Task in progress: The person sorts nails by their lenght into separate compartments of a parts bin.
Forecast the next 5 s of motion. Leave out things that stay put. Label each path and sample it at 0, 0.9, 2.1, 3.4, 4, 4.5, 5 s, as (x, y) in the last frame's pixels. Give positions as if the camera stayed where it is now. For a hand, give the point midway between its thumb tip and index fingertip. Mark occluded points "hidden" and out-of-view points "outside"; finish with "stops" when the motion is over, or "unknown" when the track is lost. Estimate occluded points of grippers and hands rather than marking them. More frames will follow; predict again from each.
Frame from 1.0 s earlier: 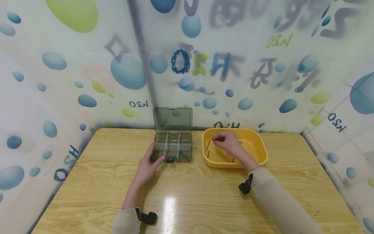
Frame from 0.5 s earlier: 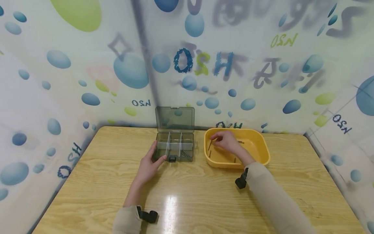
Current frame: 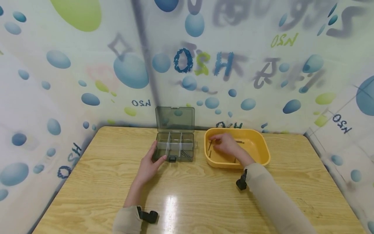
long silver nail: (210, 145) (211, 149) (213, 148) (213, 141) (210, 142) (202, 144) (197, 143)
right hand: (208, 143) (211, 147) (214, 150) (214, 145) (210, 146) (203, 147) (199, 146)

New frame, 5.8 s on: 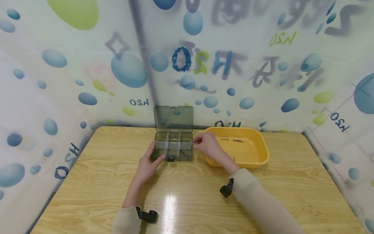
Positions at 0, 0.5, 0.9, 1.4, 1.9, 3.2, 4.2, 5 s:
long silver nail: (190, 141) (184, 145) (184, 146) (185, 152) stops
right hand: (190, 145) (185, 147) (183, 145) (184, 144) (198, 141) (227, 140) (235, 137) (237, 142)

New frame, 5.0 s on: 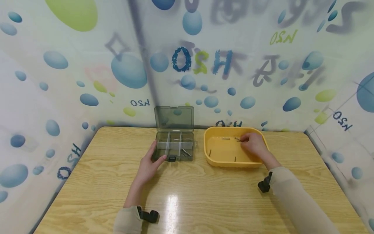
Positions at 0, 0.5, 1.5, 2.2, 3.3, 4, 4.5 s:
medium brass nail: (240, 141) (237, 144) (237, 138) (221, 136) (196, 137) (183, 139) (175, 142)
right hand: (238, 142) (237, 145) (235, 139) (219, 138) (194, 138) (181, 141) (172, 144)

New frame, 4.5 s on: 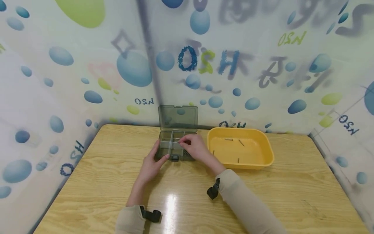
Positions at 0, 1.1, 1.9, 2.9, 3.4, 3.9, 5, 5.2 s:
right hand: (176, 143) (195, 133) (227, 135) (240, 137) (239, 139) (240, 140) (238, 144) (238, 144)

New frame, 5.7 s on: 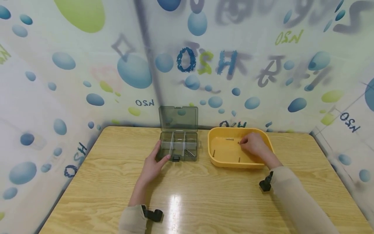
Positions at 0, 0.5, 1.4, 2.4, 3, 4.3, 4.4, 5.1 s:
medium brass nail: (240, 143) (235, 142) (217, 141) (194, 139) (180, 142) stops
right hand: (238, 145) (233, 145) (216, 143) (192, 141) (177, 144) (179, 143) (181, 143) (203, 137)

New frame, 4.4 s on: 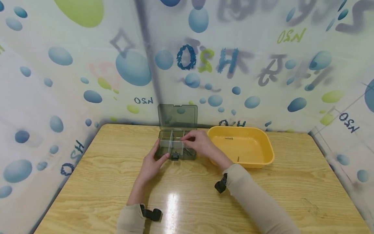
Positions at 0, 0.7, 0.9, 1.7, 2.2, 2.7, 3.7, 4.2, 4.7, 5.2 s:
short silver nail: (228, 138) (228, 138) (228, 138) (228, 138) (228, 138) (228, 139) (228, 141) (225, 141) (221, 140) (215, 137)
right hand: (180, 141) (202, 136) (209, 134) (228, 135) (228, 137) (226, 139) (225, 141) (224, 142) (220, 142) (214, 139)

